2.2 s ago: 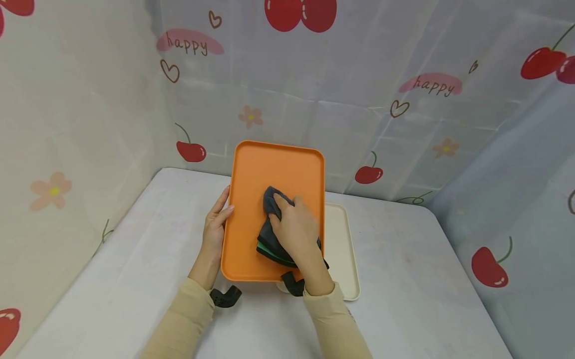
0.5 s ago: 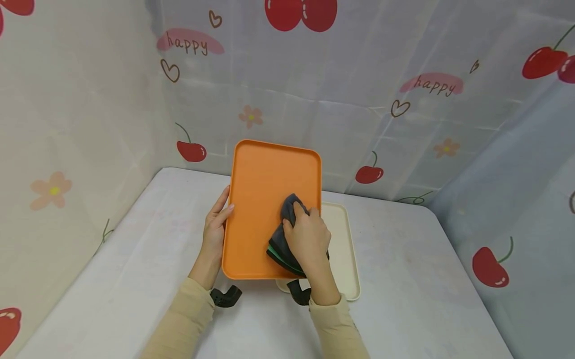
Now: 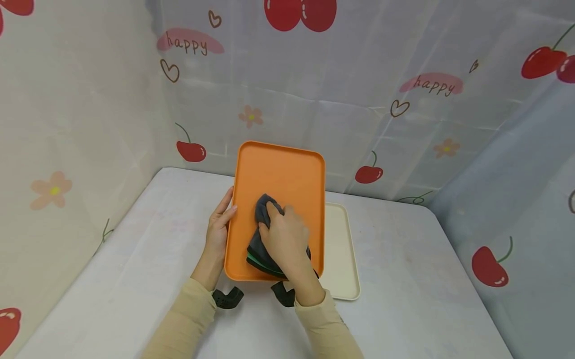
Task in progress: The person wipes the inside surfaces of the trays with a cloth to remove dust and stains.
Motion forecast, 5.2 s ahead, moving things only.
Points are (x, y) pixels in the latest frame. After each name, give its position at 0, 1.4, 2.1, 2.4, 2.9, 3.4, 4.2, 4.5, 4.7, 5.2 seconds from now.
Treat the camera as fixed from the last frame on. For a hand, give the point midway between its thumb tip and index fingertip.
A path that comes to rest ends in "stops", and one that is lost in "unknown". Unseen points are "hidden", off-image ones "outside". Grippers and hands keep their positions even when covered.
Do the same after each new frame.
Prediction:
gray and green cloth: (270, 240) (264, 248) (293, 248) (310, 251) (305, 253) (297, 256) (261, 259) (252, 263) (253, 263) (262, 264)
right hand: (266, 214) (253, 223) (289, 223) (308, 224) (307, 225) (298, 229) (255, 235) (240, 239) (241, 239) (251, 240)

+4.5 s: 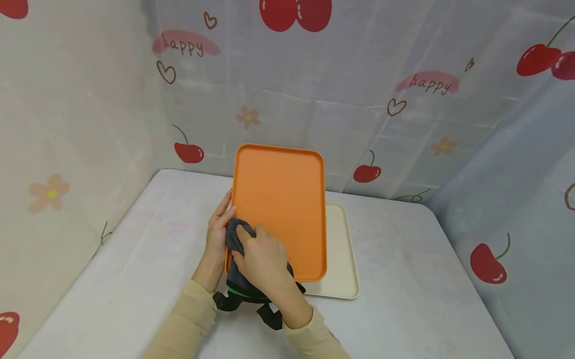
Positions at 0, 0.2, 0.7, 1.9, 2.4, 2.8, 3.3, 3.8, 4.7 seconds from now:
gray and green cloth: (250, 263) (251, 264) (260, 264) (308, 267) (301, 267) (289, 271) (260, 273) (243, 277) (273, 279)
right hand: (238, 239) (239, 240) (249, 240) (307, 239) (304, 239) (289, 244) (255, 247) (234, 251) (264, 253)

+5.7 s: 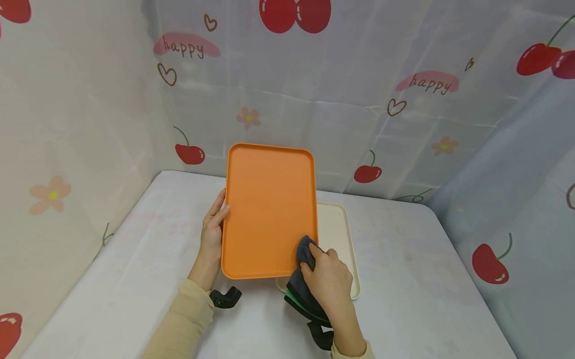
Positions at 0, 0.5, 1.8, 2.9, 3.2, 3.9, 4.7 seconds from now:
gray and green cloth: (309, 283) (303, 284) (265, 285) (249, 303) (251, 304) (285, 302) (315, 294)
right hand: (308, 255) (305, 254) (259, 258) (235, 278) (238, 280) (274, 274) (312, 265)

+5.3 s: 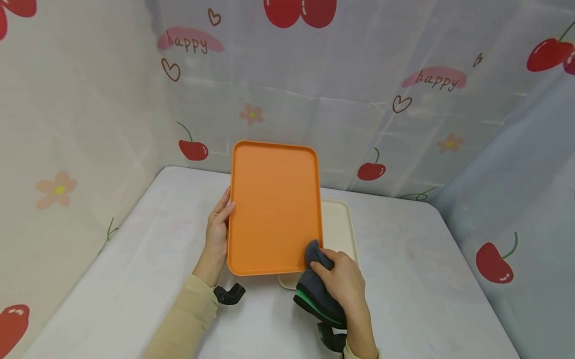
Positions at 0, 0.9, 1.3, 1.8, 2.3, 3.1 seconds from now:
orange tray: (276, 207) (232, 218) (227, 230) stops
gray and green cloth: (319, 287) (390, 277) (407, 282) (405, 285) stops
left hand: (234, 193) (195, 200) (194, 208) (200, 212) stops
right hand: (317, 257) (390, 246) (402, 254) (399, 259) stops

